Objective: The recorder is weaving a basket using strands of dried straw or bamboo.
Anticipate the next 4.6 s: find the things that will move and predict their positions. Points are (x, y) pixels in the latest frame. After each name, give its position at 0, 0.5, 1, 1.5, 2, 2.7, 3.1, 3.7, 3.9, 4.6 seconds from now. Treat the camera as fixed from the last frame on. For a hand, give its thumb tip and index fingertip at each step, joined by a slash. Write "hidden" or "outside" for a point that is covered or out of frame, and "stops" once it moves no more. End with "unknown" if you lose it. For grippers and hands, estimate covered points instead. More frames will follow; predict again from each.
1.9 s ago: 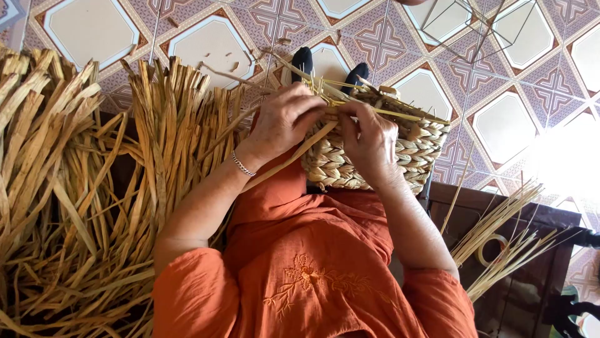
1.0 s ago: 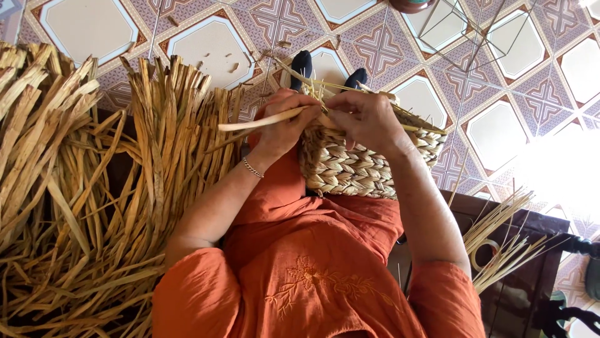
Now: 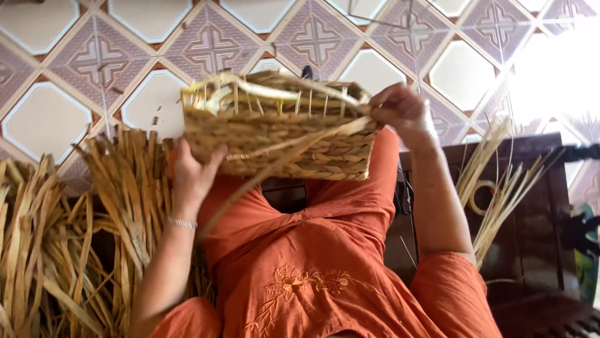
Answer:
woven rectangular basket: (277, 130) (275, 136) (275, 139) (268, 142) (272, 140) stops
long dried straw strand: (267, 172) (275, 186) (277, 187) hidden hidden hidden (195, 177) (240, 169) (243, 171) (215, 143)
pale dried straw strand: (314, 86) (303, 105) (316, 104) (329, 104) (264, 112) (299, 128) (293, 116) (286, 99) (283, 94) hidden
left hand: (225, 150)/(200, 132) (230, 168)/(199, 158) (210, 160)/(176, 143) (330, 125)/(325, 134) (318, 123)/(322, 114) (313, 157)/(311, 143) (297, 142)/(298, 134) (338, 139)/(334, 129) (321, 109)/(318, 115) (325, 113)/(324, 114)
right hand: (374, 110)/(380, 103) (363, 112)/(356, 104) (354, 116)/(354, 112) (357, 117)/(357, 112) (350, 121)/(343, 118) (338, 117)/(337, 115) (348, 130)/(337, 113) (345, 117)/(345, 110) stops

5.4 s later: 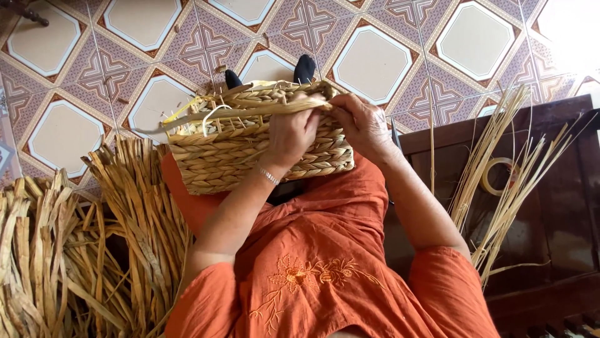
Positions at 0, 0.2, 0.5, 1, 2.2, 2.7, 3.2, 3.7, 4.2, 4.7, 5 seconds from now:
woven rectangular basket: (261, 137) (260, 137) (259, 137) (261, 138) (261, 136) (268, 138) (269, 137) (274, 135) (259, 138) (264, 137) (268, 136)
long dried straw strand: (234, 113) (225, 130) (192, 138) (188, 159) (223, 201) (292, 148) (297, 148) (297, 148) (293, 145) (290, 149) (295, 143)
pale dried straw strand: hidden hidden (296, 139) (307, 129) (258, 115) (296, 125) (277, 115) (286, 115) (294, 121) (287, 126) (262, 107)
left hand: (319, 108)/(319, 96) (317, 136)/(316, 138) (285, 121)/(278, 112) (300, 138)/(285, 130) (303, 144)/(314, 131) (275, 129)/(273, 126) (278, 133)/(277, 124) (280, 134)/(279, 125) (273, 128)/(271, 124) (274, 138)/(266, 141) (285, 160)/(279, 152)
right hand: (335, 108)/(333, 103) (323, 111)/(323, 110) (319, 120)/(316, 111) (322, 102)/(333, 92) (310, 116)/(311, 111) (313, 116)/(315, 119) (298, 98)/(282, 93) (306, 110)/(299, 107) (313, 120)/(318, 109) (314, 107)/(315, 105) (308, 114)/(298, 109)

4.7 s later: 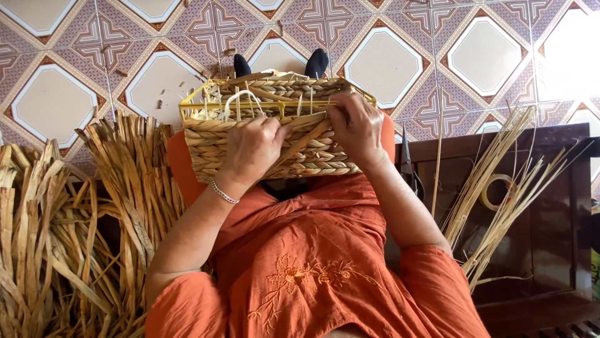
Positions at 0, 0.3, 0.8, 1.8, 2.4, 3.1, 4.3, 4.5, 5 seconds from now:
long dried straw strand: (302, 144) (307, 138) (152, 103) (178, 144) (192, 120) (216, 122) (230, 173) (213, 165) (220, 178)
pale dried straw strand: (302, 120) (279, 97) hidden hidden hidden hidden hidden hidden hidden
left hand: (286, 130)/(277, 133) (293, 154)/(289, 145) (312, 133)/(312, 123) (272, 131)/(273, 126) (297, 109)/(293, 103) (302, 116)/(304, 114) (105, 129)/(105, 126) (140, 141)/(141, 154) (123, 122)/(122, 122)
right hand: (332, 104)/(334, 102) (325, 110)/(316, 104) (327, 115)/(326, 108) (318, 103)/(323, 102) (307, 114)/(307, 115) (319, 107)/(317, 101) (306, 106)/(305, 108) (308, 101)/(310, 105) (307, 109)/(304, 105)

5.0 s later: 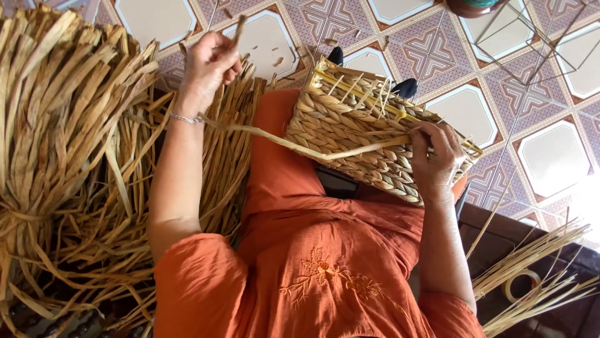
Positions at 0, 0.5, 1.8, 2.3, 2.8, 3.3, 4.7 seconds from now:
woven rectangular basket: (378, 131) (377, 130) (389, 129) (395, 131) (391, 129) (399, 130) (387, 131)
long dried straw strand: (300, 148) (300, 145) (295, 178) (333, 48) (339, 101) (344, 144) (346, 148)
dried straw strand: (237, 36) hidden hidden hidden (460, 83) (451, 88) (396, 112)
left hand: (235, 51)/(234, 51) (232, 79)/(222, 89) (406, 139)/(408, 128) (379, 118)/(389, 107) (395, 134)/(398, 131) (411, 59)/(399, 70) (376, 94)/(369, 90)
right hand: (415, 129)/(416, 124) (416, 130)/(417, 127) (419, 131)/(424, 132) (416, 132)/(413, 120) (413, 139)/(413, 121) (414, 144)/(418, 124) (423, 138)/(430, 129)

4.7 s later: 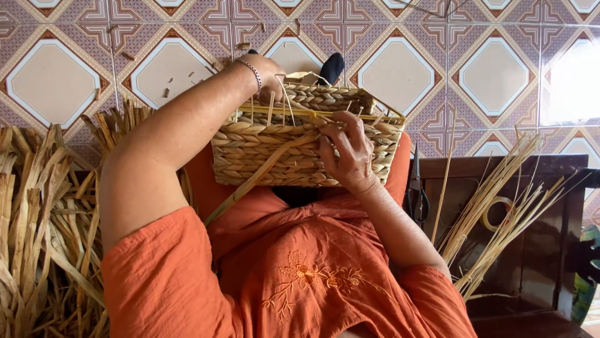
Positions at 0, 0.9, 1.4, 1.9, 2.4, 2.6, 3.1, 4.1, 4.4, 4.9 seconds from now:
woven rectangular basket: (306, 134) (304, 145) (304, 147) stops
long dried straw strand: (258, 176) (253, 187) (248, 193) (254, 190) (238, 205) (269, 171) (254, 187) (224, 149) (231, 98) (224, 128)
dried straw strand: (305, 114) (291, 120) (282, 116) (210, 94) (288, 130) (308, 139) (264, 155) (166, 128) (178, 144) (261, 146)
left hand: (289, 100)/(282, 98) (273, 117)/(275, 112) (255, 125)/(251, 123) (272, 113)/(270, 124) (354, 116)/(355, 118) (320, 153)/(319, 147) (236, 170)/(226, 176) (286, 174)/(287, 172) (291, 114)/(295, 88) (289, 153)/(300, 156)
right hand: (326, 135)/(325, 126) (323, 141)/(317, 131) (323, 139)/(319, 117) (327, 129)/(315, 118) (318, 120)/(316, 112) (315, 119)/(317, 109) (311, 116)/(319, 118) (308, 125)/(308, 124) (312, 130)/(313, 127) (303, 126)/(307, 124)

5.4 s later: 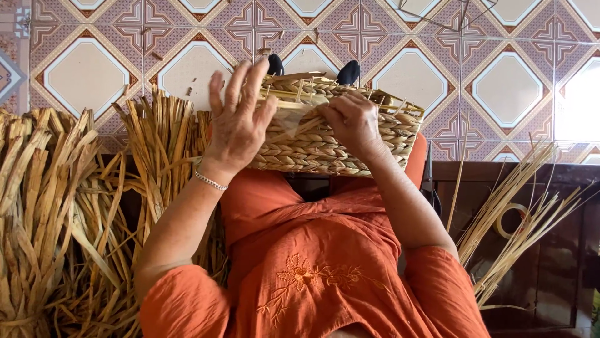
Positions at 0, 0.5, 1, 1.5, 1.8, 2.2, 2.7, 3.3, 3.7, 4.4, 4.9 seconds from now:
long dried straw strand: (286, 109) (247, 119) (190, 135) (200, 72) (228, 96) (198, 114) (223, 113) (214, 111) (229, 112) (205, 114) (209, 114)
dried straw strand: (268, 129) (252, 136) (139, 146) (181, 135) (186, 170) (270, 144) (248, 156) (234, 153) (249, 154) (183, 179) (187, 179)
dried straw strand: hidden hidden hidden hidden hidden hidden hidden (132, 89) (179, 85) (219, 134) (225, 131)
left hand: (267, 95)/(267, 100) (219, 127)/(214, 133) (261, 113)/(259, 110) (310, 98)/(309, 94) (305, 124)/(307, 122) (259, 110)/(259, 109) (227, 139)/(222, 147) (138, 111)/(144, 108) (169, 90)/(174, 89) (300, 101)/(299, 98) (303, 102)/(306, 104)
right hand: (323, 105)/(328, 110) (323, 99)/(335, 94) (314, 116)/(312, 100) (323, 103)/(325, 98) (313, 98)/(312, 102) (312, 97)/(316, 99) (315, 97)/(320, 78) (317, 97)/(319, 95) (313, 99)/(317, 96) (315, 109)/(316, 109) (319, 103)/(322, 104)

